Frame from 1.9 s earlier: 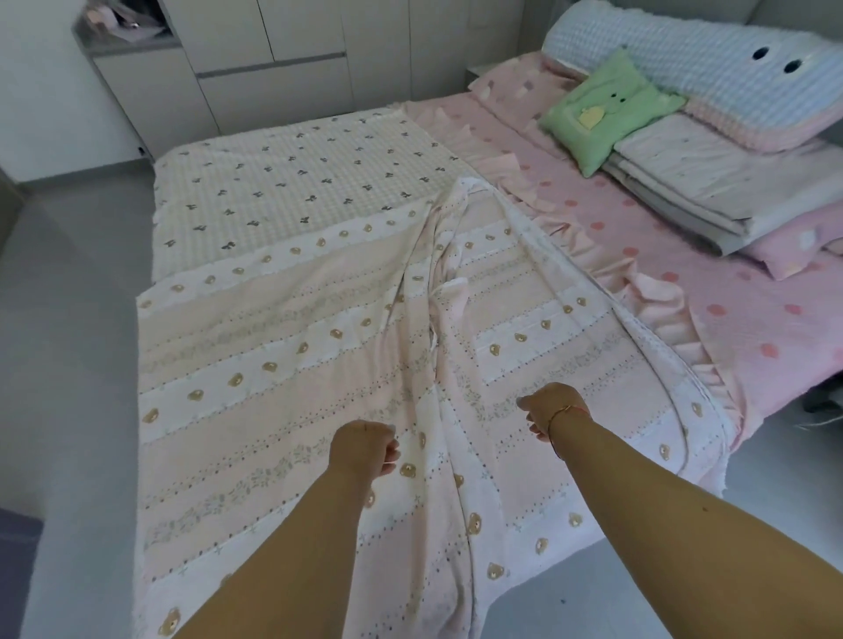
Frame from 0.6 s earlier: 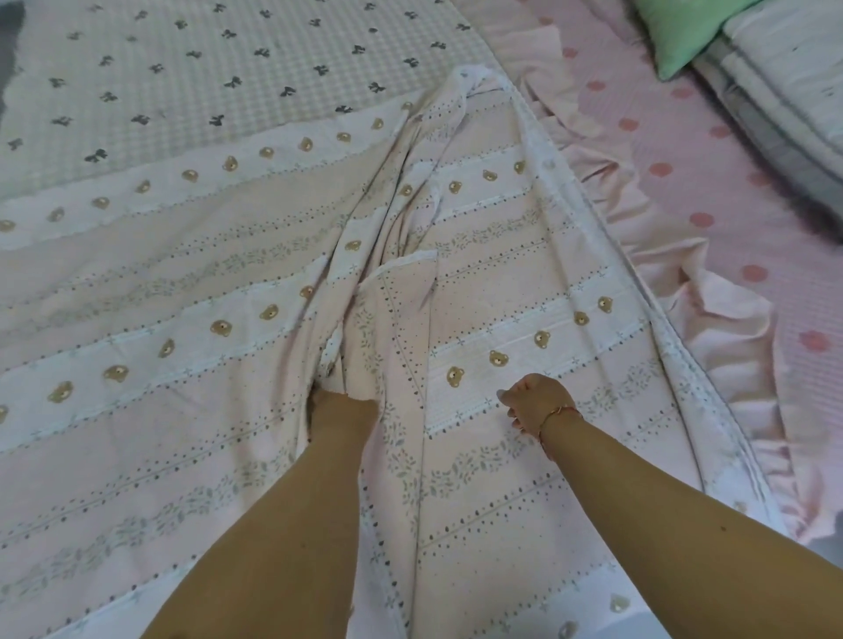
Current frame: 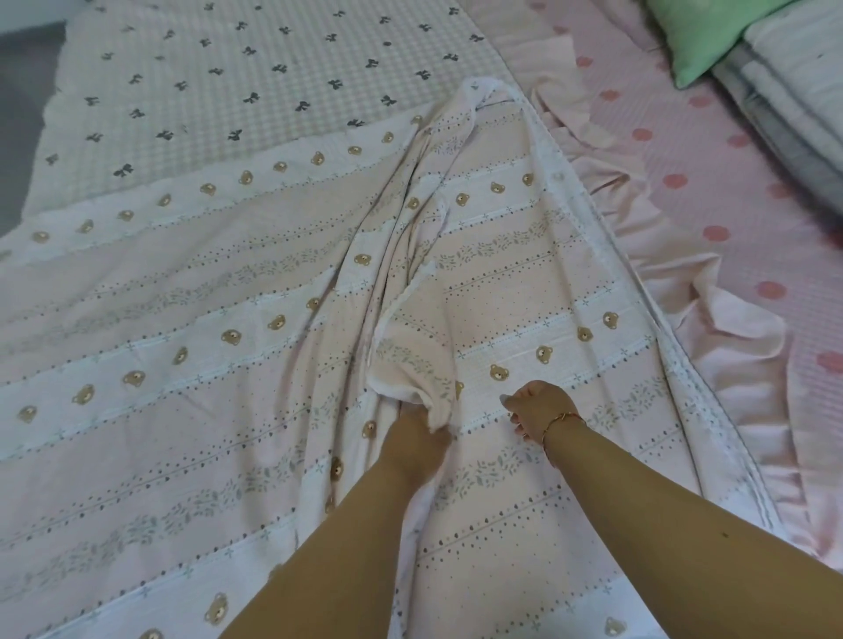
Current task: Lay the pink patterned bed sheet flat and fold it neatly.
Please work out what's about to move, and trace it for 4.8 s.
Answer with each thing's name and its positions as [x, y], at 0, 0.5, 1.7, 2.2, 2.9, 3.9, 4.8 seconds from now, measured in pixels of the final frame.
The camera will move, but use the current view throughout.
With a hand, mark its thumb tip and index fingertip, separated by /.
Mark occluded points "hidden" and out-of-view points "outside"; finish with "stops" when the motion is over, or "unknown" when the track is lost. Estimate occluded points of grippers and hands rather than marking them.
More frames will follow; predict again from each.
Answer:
pink striped bed sheet with bear pattern: [356, 369] [355, 374] [339, 389] [360, 443] [397, 470] [350, 392] [350, 392]
left hand: [447, 424]/[434, 405] [499, 422]/[481, 397] [744, 575]/[747, 600] outside outside outside outside
right hand: [501, 394]/[513, 410] [505, 356]/[496, 398] [712, 432]/[700, 484] outside outside outside outside

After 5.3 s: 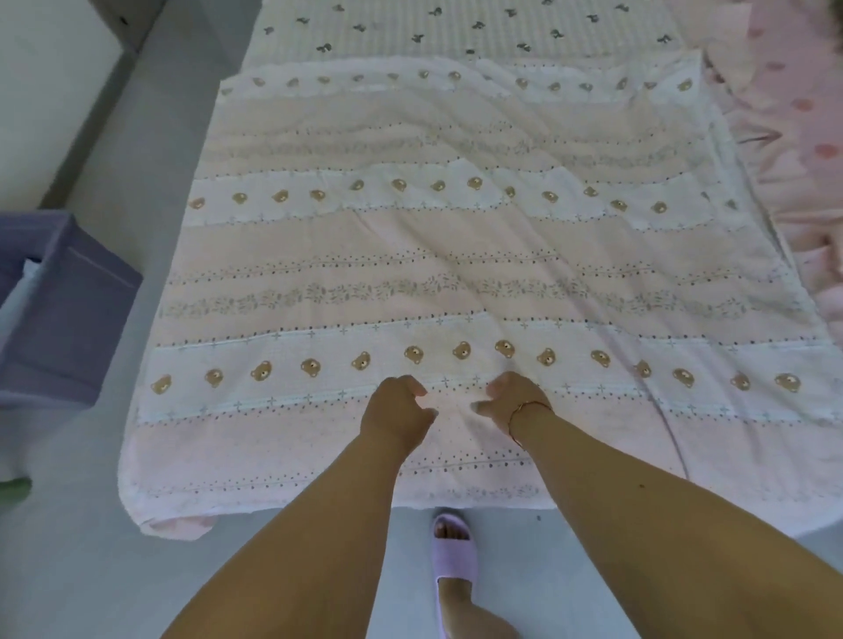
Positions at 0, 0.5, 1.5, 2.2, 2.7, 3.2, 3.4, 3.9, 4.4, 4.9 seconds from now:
pink striped bed sheet with bear pattern: [461, 250] [440, 255] [425, 257] [386, 259] [385, 260] [383, 259] [375, 259] [378, 269] [384, 292] [380, 310]
left hand: [433, 404]/[422, 387] [417, 399]/[423, 398] [159, 463]/[141, 458] [124, 478]/[106, 494] [133, 427]/[124, 427] [132, 404]/[120, 415] [116, 400]/[97, 423] [147, 498]/[157, 483] [160, 533]/[171, 524] [135, 580]/[142, 578]
right hand: [471, 400]/[490, 394] [482, 405]/[477, 417] [261, 431]/[263, 436] [240, 414]/[239, 423] [210, 402]/[225, 389] [203, 379]/[224, 363] [170, 385]/[173, 394] [170, 429]/[158, 440] [192, 493]/[207, 492] [138, 559]/[138, 570]

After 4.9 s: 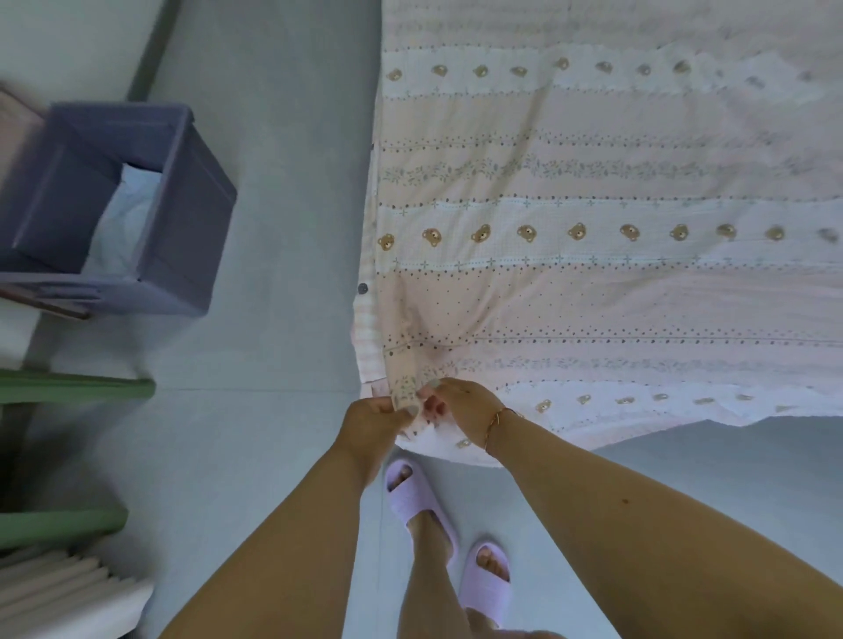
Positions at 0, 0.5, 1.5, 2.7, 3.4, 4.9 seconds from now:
pink striped bed sheet with bear pattern: [613, 178] [583, 227] [572, 254] [714, 247] [724, 149] outside
left hand: [413, 414]/[418, 413] [398, 415]/[403, 407] [396, 463]/[392, 473] [407, 477]/[420, 440] [397, 377]/[397, 332] outside
right hand: [430, 387]/[419, 402] [454, 404]/[438, 418] [446, 430]/[432, 435] [542, 465]/[529, 473] [608, 343]/[602, 348] outside

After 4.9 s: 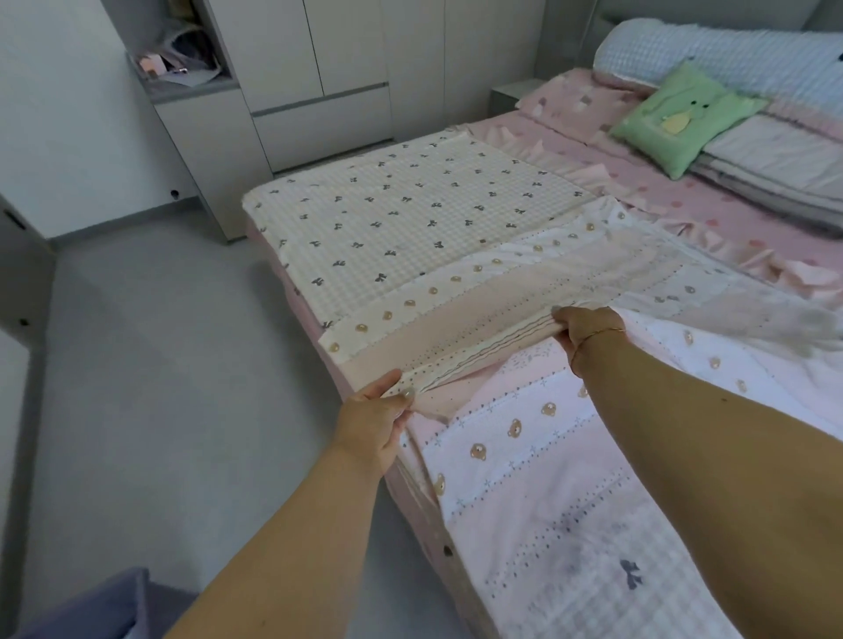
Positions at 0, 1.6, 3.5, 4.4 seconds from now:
pink striped bed sheet with bear pattern: [613, 356] [484, 301] [554, 326] [563, 271]
left hand: [414, 400]/[405, 377] [320, 323]/[323, 324] [529, 317]/[525, 325] [508, 233]/[510, 241]
right hand: [548, 309]/[560, 312] [399, 284]/[403, 289] [595, 339]/[597, 359] [584, 200]/[583, 214]

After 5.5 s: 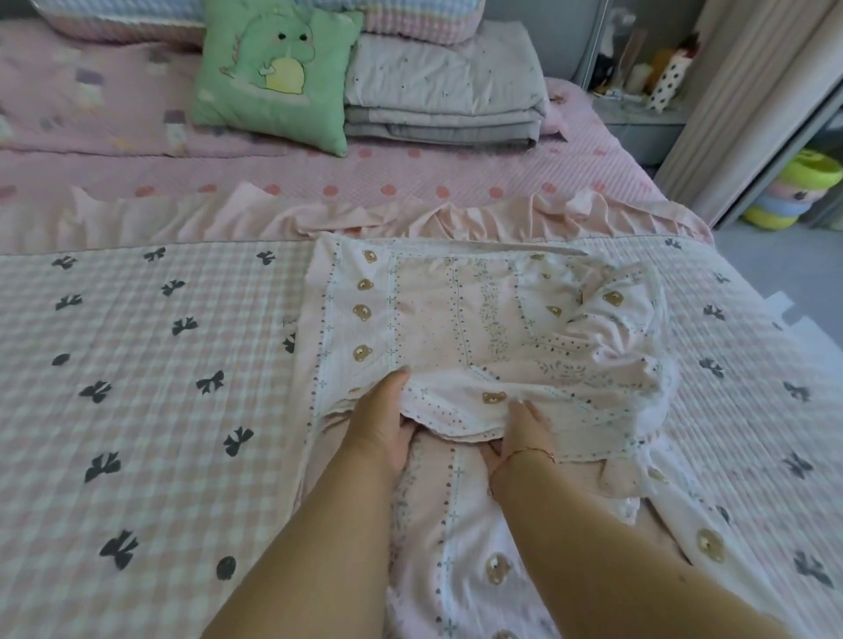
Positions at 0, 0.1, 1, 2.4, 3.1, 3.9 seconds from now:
pink striped bed sheet with bear pattern: [481, 441] [478, 438] [453, 481] stops
left hand: [416, 372]/[419, 369] [403, 363]/[407, 361] [375, 343]/[360, 318] [517, 607]/[468, 520] outside outside
right hand: [507, 404]/[521, 399] [494, 383]/[499, 382] [415, 334]/[412, 322] [631, 519]/[633, 473] outside outside

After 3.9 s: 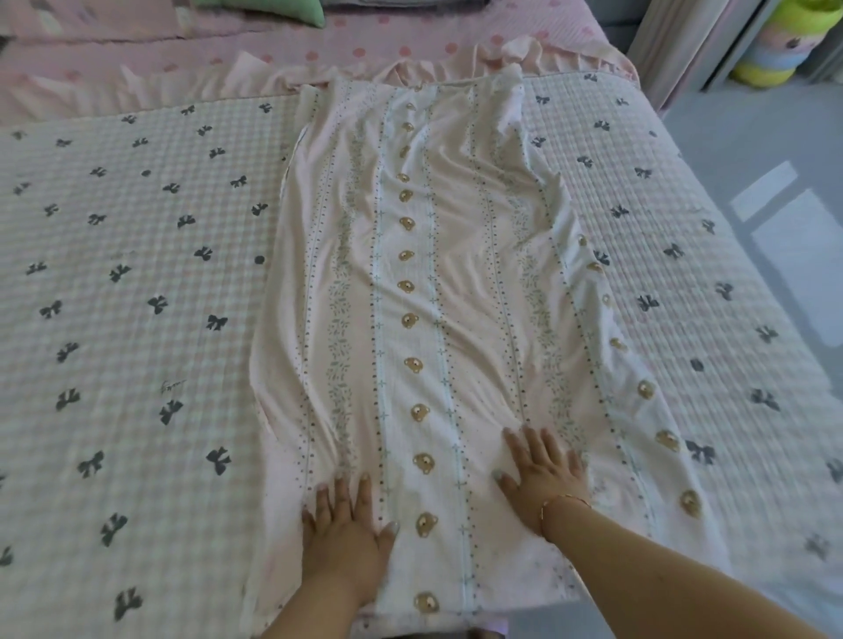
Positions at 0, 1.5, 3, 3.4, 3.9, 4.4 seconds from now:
pink striped bed sheet with bear pattern: [441, 323] [445, 351] [433, 244] [423, 207] [420, 220] [420, 220]
left hand: [391, 516]/[357, 470] [404, 585]/[414, 626] [305, 255]/[305, 255] [311, 147]/[306, 146] [422, 262]/[411, 245] [402, 294]/[393, 279]
right hand: [497, 466]/[510, 423] [541, 538]/[540, 539] [559, 216]/[558, 238] [531, 144]/[543, 142] [425, 256]/[422, 239] [445, 283]/[456, 261]

